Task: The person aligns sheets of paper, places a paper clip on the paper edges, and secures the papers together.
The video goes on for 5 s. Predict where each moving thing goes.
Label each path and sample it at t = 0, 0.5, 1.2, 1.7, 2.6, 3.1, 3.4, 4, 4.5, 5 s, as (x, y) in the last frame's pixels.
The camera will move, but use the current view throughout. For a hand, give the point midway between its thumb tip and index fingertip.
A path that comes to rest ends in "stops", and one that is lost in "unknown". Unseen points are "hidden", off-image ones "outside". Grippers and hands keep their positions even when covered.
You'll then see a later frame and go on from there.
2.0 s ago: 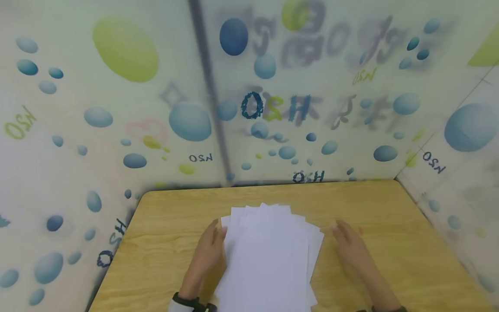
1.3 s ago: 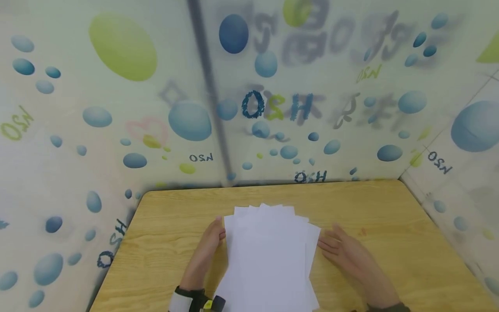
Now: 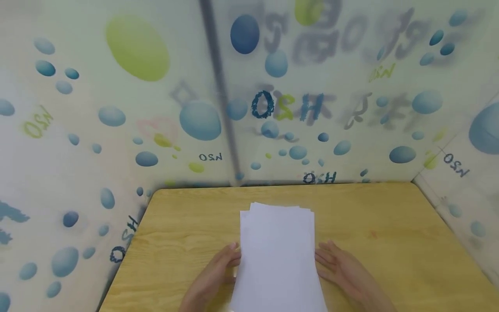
left hand: (231, 246) (228, 266) (235, 231) (232, 239) (231, 230) (234, 229) (235, 228) (237, 228) (236, 228) (244, 232)
right hand: (321, 244) (326, 264) (314, 234) (318, 241) (318, 234) (313, 235) (315, 234) (313, 235) stops

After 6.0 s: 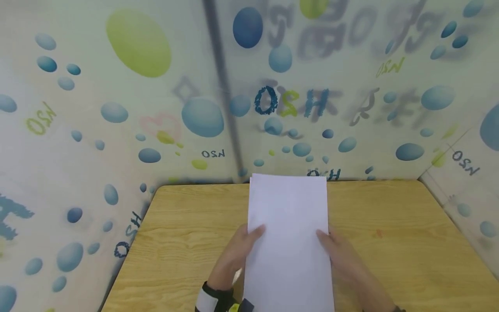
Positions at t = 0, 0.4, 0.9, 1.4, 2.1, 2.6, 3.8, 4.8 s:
stack of white paper sheets: (288, 243) (296, 210) (298, 201) (296, 201) (296, 205) (295, 207) (295, 212) (294, 220)
left hand: (259, 223) (262, 207) (263, 212) (263, 214) (265, 218) (266, 219) (267, 222) (252, 209)
right hand: (315, 226) (324, 209) (320, 209) (317, 209) (314, 215) (312, 218) (308, 223) (327, 213)

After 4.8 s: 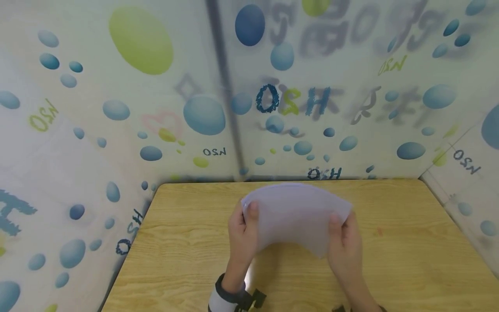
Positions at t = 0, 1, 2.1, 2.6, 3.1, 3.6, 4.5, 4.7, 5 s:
stack of white paper sheets: (295, 218) (293, 218) (295, 217) (296, 242) (295, 253) stops
left hand: (254, 207) (245, 194) (246, 200) (245, 204) (254, 202) (259, 208) stops
right hand: (328, 211) (336, 202) (337, 204) (340, 213) (322, 204) (324, 209) (352, 215) (372, 212) (383, 222)

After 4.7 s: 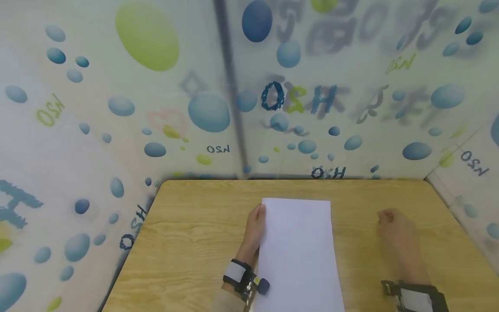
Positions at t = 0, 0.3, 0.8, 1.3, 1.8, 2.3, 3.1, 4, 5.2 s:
small pink paper clip: (384, 232) (384, 232) (383, 231) (384, 231) (381, 230) (353, 207) (281, 196) (270, 195) (266, 197)
right hand: (377, 213) (387, 223) (383, 236) (385, 235) (382, 229) (352, 206) (279, 192) (268, 193) (265, 194)

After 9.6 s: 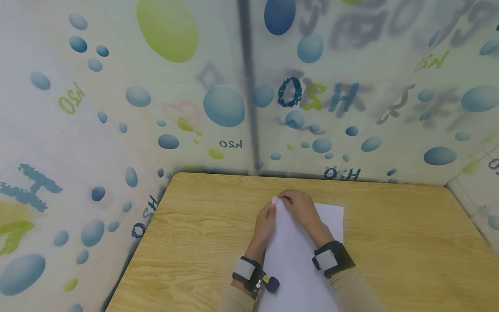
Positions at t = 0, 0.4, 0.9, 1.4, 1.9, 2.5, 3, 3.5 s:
left hand: (273, 206) (273, 207) (272, 206) (271, 206) (271, 204) (269, 216) (266, 215) (265, 218)
right hand: (277, 198) (276, 198) (281, 198) (327, 198) (332, 214) (334, 214) (332, 219) (334, 224)

